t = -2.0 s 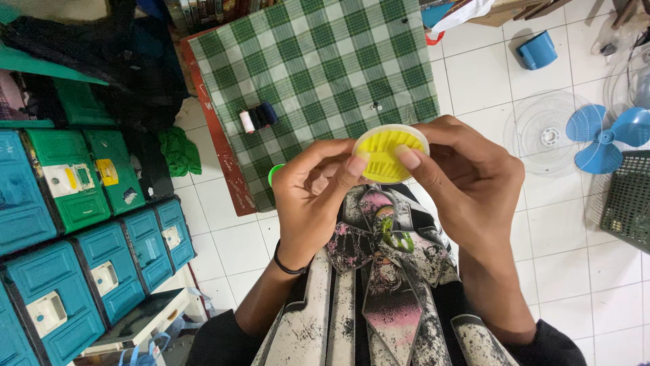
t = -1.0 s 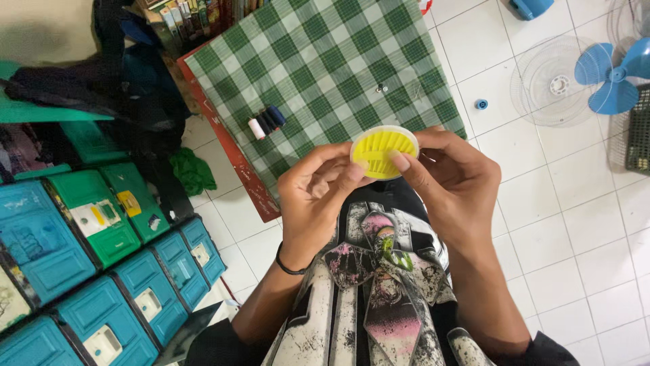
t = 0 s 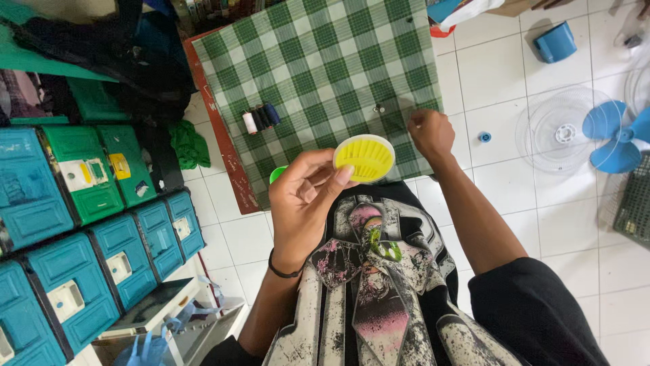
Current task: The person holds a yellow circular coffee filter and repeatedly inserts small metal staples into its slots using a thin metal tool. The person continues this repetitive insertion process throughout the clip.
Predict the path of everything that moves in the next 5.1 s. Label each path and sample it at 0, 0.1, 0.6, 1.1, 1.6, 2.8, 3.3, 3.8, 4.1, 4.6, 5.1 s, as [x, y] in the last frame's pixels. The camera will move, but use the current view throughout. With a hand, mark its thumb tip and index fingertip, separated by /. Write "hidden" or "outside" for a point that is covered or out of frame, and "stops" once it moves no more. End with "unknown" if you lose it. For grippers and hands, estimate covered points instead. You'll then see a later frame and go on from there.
round yellow slotted case: [364, 159] [363, 159] [365, 162] [369, 162] [358, 164] [378, 185] [382, 186] [390, 188] [392, 194] [389, 195] [384, 194]
thin metal needle: hidden hidden hidden hidden hidden [461, 100] [422, 165] [415, 162] [408, 163] [402, 163] [395, 162]
left hand: [346, 173]/[344, 155] [346, 174]/[343, 156] [349, 177]/[345, 158] [350, 176]/[349, 158] [341, 179]/[339, 161] [358, 201]/[353, 188] [364, 204]/[353, 195] [368, 202]/[364, 181] [368, 204]/[365, 180] [363, 206]/[360, 180] [361, 205]/[358, 181]
right hand: [410, 122]/[413, 117] [406, 121]/[410, 119] [408, 113]/[413, 115] [400, 119]/[405, 119] [401, 129]/[405, 120] [434, 108]/[449, 94] [430, 167]/[451, 154] [422, 162]/[442, 154] [413, 163]/[432, 157] [408, 162]/[426, 156] [400, 164]/[415, 160]

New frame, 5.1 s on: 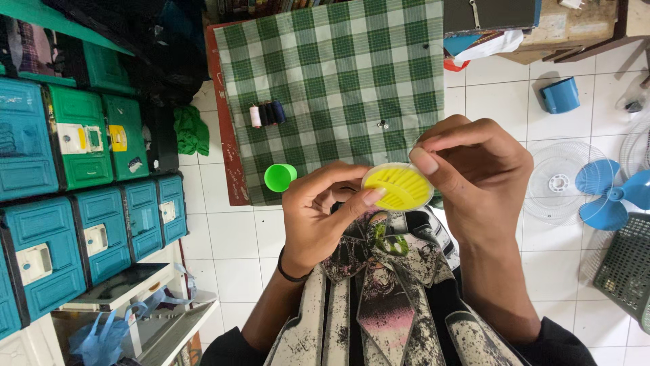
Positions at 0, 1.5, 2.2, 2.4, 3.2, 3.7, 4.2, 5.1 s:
round yellow slotted case: [397, 187] [393, 188] [393, 180] [379, 167] [344, 156] [348, 158] [328, 148] [361, 160]
left hand: [373, 196]/[373, 171] [372, 194]/[370, 170] [370, 188]/[368, 167] [356, 175]/[350, 155] [325, 167]/[318, 149] [328, 169]/[324, 153] [310, 160]/[301, 143] [341, 169]/[337, 151]
right hand: [417, 157]/[432, 155] [410, 180]/[419, 174] [412, 170]/[419, 165] [430, 156]/[437, 148] [431, 136]/[435, 131] [438, 135]/[437, 134] [434, 138]/[435, 138] [430, 91]/[432, 90]

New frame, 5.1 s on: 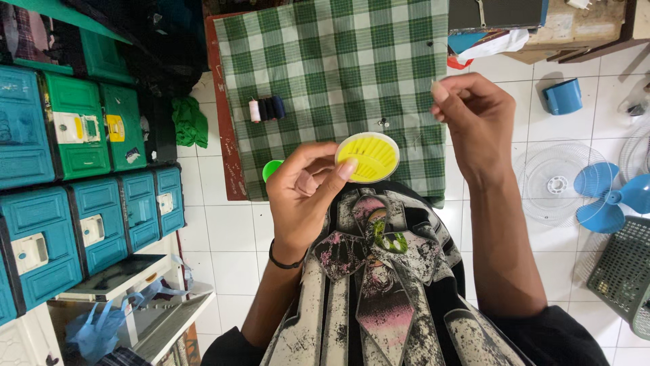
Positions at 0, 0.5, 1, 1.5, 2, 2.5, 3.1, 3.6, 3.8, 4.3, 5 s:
round yellow slotted case: [368, 158] [376, 167] [384, 171] [385, 173] [385, 174] [386, 173] [381, 171] [381, 170] [379, 169] [380, 168] [386, 169]
left hand: [347, 167]/[343, 148] [354, 175]/[349, 155] [361, 178]/[356, 158] [361, 180]/[359, 161] [362, 180]/[358, 162] [364, 181]/[359, 161] [359, 179]/[354, 159] [359, 177]/[354, 157] [357, 177]/[352, 157] [361, 176]/[356, 156] [365, 179]/[361, 162]
right hand: [438, 90]/[439, 89] [433, 129]/[434, 129] [435, 146]/[438, 147] [441, 133]/[441, 133] [449, 143]/[486, 121] [450, 136]/[486, 113] [428, 124]/[431, 121] [425, 134]/[429, 135] [418, 131]/[424, 132] [418, 124]/[421, 127] [451, 90]/[466, 83]

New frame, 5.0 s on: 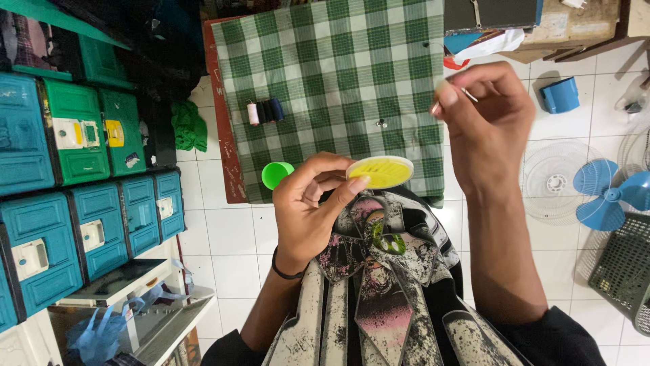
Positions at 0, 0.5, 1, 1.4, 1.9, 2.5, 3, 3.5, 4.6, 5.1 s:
round yellow slotted case: [380, 172] [379, 180] [378, 180] [375, 180] [375, 183] [372, 188] [371, 189] [373, 186] [371, 164] [368, 162]
thin metal needle: [467, 94] [410, 158] [401, 156] [390, 157] hidden hidden hidden hidden hidden hidden
left hand: [360, 181]/[355, 165] [361, 191]/[352, 174] [358, 191]/[348, 172] [356, 191]/[348, 171] [358, 192]/[348, 173] [355, 194]/[348, 175] [355, 194]/[348, 175] [353, 193]/[346, 174] [350, 177]/[346, 161] [348, 176]/[343, 157]
right hand: [443, 92]/[458, 85] [417, 152]/[440, 144] [403, 152]/[422, 152] [394, 156]/[409, 156] [389, 169]/[404, 165] [382, 183]/[391, 176] [382, 186]/[393, 176] [383, 184]/[393, 165] [441, 115]/[434, 116] [420, 143]/[419, 134]

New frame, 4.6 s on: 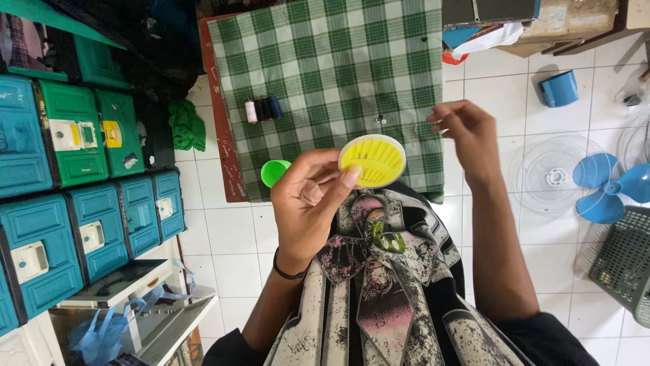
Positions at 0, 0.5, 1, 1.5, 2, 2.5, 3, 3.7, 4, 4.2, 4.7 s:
round yellow slotted case: [373, 161] [370, 159] [369, 157] [369, 157] [375, 160] [375, 161] [375, 161] [382, 165] [380, 165] [382, 167] [389, 176]
thin metal needle: hidden hidden hidden hidden [408, 111] [408, 101] [415, 106] [430, 125] [407, 142] [405, 142] [411, 152]
left hand: [352, 174]/[347, 157] [350, 172]/[345, 154] [350, 171]/[345, 152] [349, 172]/[344, 153] [356, 172]/[353, 155] [355, 173]/[351, 154] [355, 174]/[352, 155] [358, 177]/[355, 159] [356, 173]/[355, 160] [359, 173]/[358, 161] [367, 187]/[360, 169]
right hand: [442, 111]/[435, 112] [420, 140]/[419, 130] [416, 139]/[416, 135] [419, 138]/[417, 133] [416, 120]/[414, 112] [413, 110]/[412, 98] [418, 99]/[418, 98] [443, 124]/[467, 110] [415, 138]/[437, 129] [415, 136]/[437, 129] [418, 149]/[446, 137]

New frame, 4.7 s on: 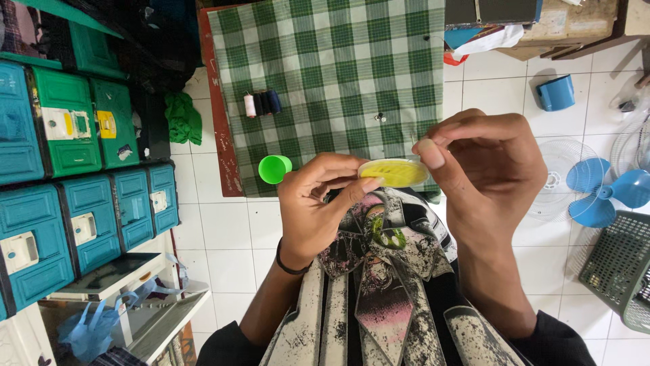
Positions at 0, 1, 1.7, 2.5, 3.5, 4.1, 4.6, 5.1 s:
thin metal needle: [417, 148] [401, 143] [406, 142] [402, 148] hidden hidden hidden hidden
left hand: [370, 183]/[364, 165] [359, 170]/[358, 156] [373, 181]/[373, 157] [365, 176]/[370, 158] [361, 181]/[364, 163] [359, 180]/[363, 162] stops
right hand: [424, 145]/[453, 134] [408, 141]/[428, 136] [412, 138]/[428, 133] [409, 149]/[424, 147] [408, 165]/[425, 161] [401, 169]/[418, 161] [402, 174]/[418, 161] [420, 168]/[421, 155]

